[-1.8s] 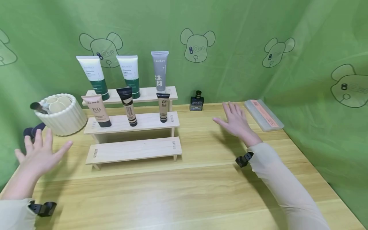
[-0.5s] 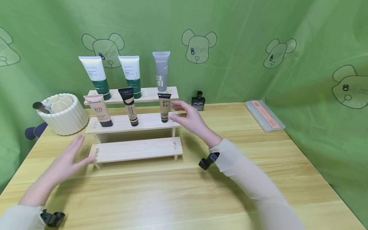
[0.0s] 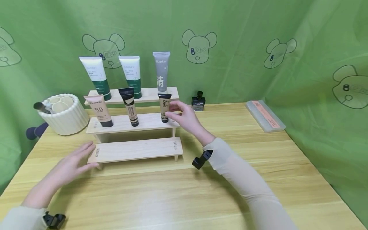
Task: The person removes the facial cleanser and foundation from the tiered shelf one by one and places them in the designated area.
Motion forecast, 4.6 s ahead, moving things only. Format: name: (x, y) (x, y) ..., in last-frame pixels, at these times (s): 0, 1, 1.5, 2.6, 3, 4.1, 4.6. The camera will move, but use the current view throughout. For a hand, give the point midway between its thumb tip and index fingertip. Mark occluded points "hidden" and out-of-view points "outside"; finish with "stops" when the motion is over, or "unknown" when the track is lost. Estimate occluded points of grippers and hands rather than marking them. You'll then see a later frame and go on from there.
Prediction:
small tan foundation tube with black cap: (164, 108) (167, 109) (187, 109) (195, 125) stops
right hand: (176, 109) (179, 111) (198, 112) (205, 126) (205, 125) (209, 125) (210, 114)

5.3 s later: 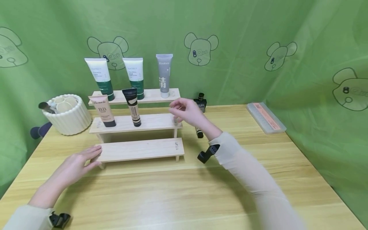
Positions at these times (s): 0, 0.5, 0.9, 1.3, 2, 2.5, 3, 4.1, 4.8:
black and beige foundation tube: (133, 107) (133, 107) (133, 108) (133, 108) (140, 109) (170, 106) (205, 106) (216, 122) (216, 124)
right hand: (179, 109) (157, 113) (147, 112) (146, 113) (153, 114) (180, 112) (213, 112) (225, 124) (225, 125)

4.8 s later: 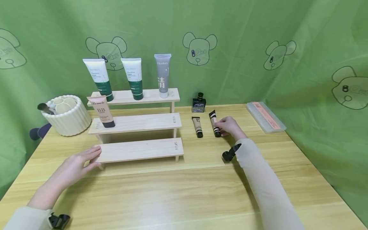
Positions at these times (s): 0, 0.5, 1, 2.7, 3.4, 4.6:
pink BB cream tube: (102, 112) (102, 112) (102, 112) (102, 112) (102, 112) (128, 110)
right hand: (224, 125) (225, 124) (227, 120) (126, 114) (119, 115) (143, 113)

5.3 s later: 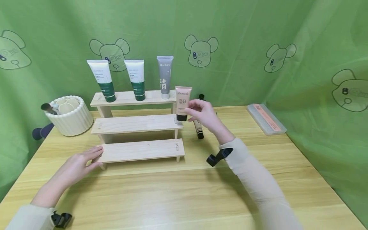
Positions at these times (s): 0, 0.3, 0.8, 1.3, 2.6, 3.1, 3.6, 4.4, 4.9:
pink BB cream tube: (183, 103) (202, 104) (226, 109) (233, 120) (235, 125) stops
right hand: (194, 109) (213, 109) (236, 114) (245, 121) (248, 126) (247, 113) (226, 96) (183, 77) (178, 70)

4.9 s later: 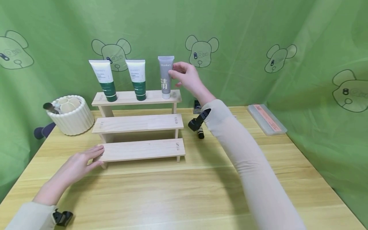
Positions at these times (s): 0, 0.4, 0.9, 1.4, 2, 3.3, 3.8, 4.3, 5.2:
gray facial cleanser tube: (166, 77) (167, 77) (179, 78) (197, 103) (203, 146) (207, 158) stops
right hand: (179, 70) (179, 71) (193, 73) (211, 98) (214, 136) (217, 149) (218, 150) (219, 136) (181, 97)

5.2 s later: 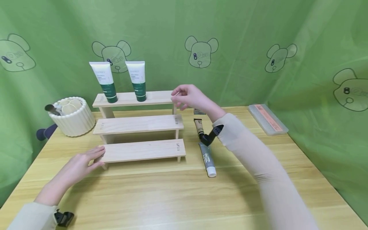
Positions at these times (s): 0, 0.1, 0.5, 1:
right hand: (181, 98) (176, 96) (162, 86) (152, 77)

